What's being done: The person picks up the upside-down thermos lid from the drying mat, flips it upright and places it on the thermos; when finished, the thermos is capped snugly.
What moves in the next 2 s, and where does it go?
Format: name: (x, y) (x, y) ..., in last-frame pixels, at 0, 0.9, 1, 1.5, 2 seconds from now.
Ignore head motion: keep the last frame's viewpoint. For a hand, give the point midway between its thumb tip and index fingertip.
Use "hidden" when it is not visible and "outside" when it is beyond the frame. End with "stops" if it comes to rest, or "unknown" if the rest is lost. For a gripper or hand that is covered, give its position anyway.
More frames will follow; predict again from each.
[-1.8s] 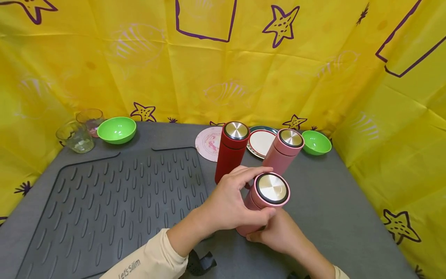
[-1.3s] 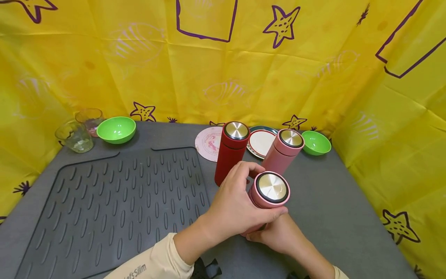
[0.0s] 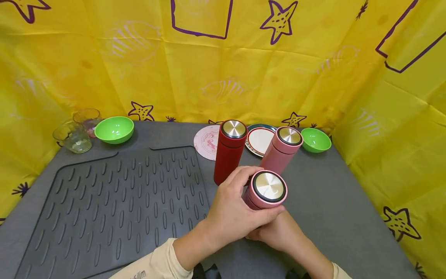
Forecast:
pink thermos lid with steel top: (267, 190) (268, 189) (268, 188) (268, 188) (285, 185)
pink thermos body: (253, 212) (253, 213) (254, 212) (255, 211) (266, 208)
left hand: (272, 192) (274, 192) (273, 191) (246, 192) (212, 220)
right hand: (247, 225) (245, 224) (245, 224) (245, 226) (257, 226)

